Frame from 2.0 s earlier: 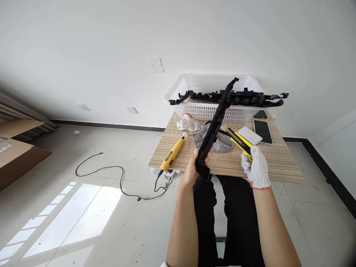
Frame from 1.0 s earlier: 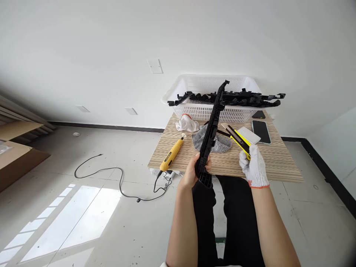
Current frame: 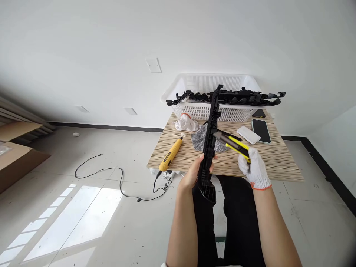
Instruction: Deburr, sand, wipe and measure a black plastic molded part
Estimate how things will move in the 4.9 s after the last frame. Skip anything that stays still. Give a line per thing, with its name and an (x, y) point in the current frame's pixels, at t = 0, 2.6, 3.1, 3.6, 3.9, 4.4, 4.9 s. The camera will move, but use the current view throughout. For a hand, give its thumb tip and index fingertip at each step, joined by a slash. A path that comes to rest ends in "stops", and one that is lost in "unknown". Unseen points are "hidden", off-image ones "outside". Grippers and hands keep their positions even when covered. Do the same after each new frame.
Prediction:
yellow utility knife: hidden (200, 135) (200, 134) (202, 131) (227, 132) (232, 140) (233, 144)

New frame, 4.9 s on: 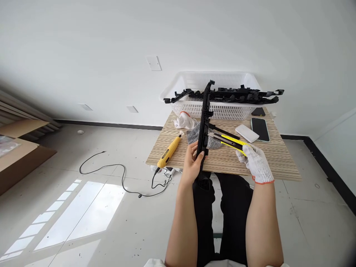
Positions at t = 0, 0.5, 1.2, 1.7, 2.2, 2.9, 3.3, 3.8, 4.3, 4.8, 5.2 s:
yellow utility knife: (230, 142) (228, 143) (226, 142) (224, 142) (231, 136) (238, 145) (225, 140) (216, 107) (219, 112) (231, 138) (220, 138)
left hand: (205, 151)/(201, 143) (206, 151)/(203, 144) (205, 151)/(203, 144) (205, 151)/(203, 143) (205, 151)/(202, 143) (204, 152)/(205, 148) stops
right hand: (242, 145)/(238, 145) (240, 144)/(236, 146) (242, 145)/(237, 146) (240, 145)/(236, 146) (244, 141)/(241, 141) (244, 151)/(241, 144) (233, 146)/(231, 136) (225, 114)/(224, 108) (228, 120)/(227, 116) (242, 147)/(239, 139) (243, 139)/(240, 131)

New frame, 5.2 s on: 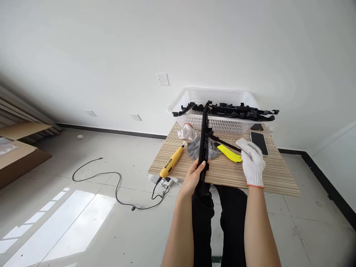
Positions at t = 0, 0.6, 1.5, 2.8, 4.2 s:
white rectangular sanding block: (245, 146) (218, 128) (213, 117) (210, 139) (221, 128)
left hand: (205, 161)/(209, 159) (205, 161)/(208, 159) (205, 162)/(209, 160) (205, 162)/(209, 159) (211, 167)/(209, 160)
right hand: (242, 152)/(240, 144) (222, 137)/(228, 126) (215, 126)/(216, 123) (215, 147)/(217, 146) (221, 140)/(226, 130)

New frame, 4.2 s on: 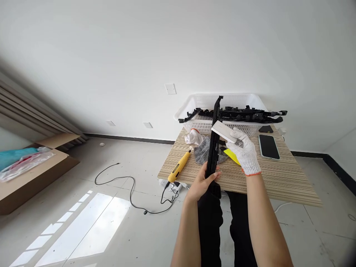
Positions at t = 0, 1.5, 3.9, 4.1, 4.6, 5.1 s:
long black plastic molded part: (214, 148) (209, 153) stops
white rectangular sanding block: (225, 133) (222, 123) (192, 147) stops
right hand: (227, 144)/(231, 134) (233, 120)/(233, 125) (200, 140)/(197, 142) stops

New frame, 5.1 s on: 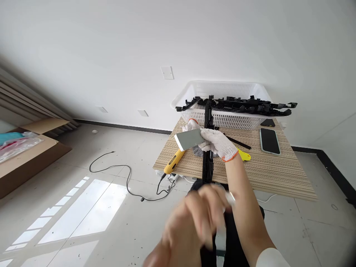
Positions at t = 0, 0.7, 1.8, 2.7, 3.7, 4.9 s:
white rectangular sanding block: (190, 139) (228, 115) (225, 137) (213, 146) (218, 143) (220, 142)
left hand: (210, 231)/(215, 209) (214, 167)/(212, 166) (215, 169)/(211, 162) (216, 169)/(211, 164) (215, 170)/(209, 156) (203, 168)/(197, 151)
right hand: (199, 131)/(196, 134) (237, 117)/(237, 117) (236, 142)/(239, 139) (228, 147)/(229, 147) (228, 149)/(229, 146) (230, 147)/(232, 144)

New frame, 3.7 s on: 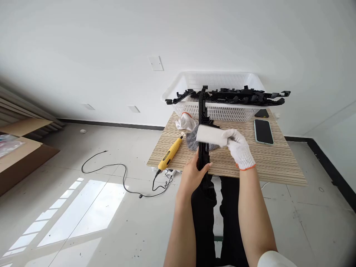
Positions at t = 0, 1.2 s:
left hand: (210, 163)/(204, 150) (198, 162)/(192, 145)

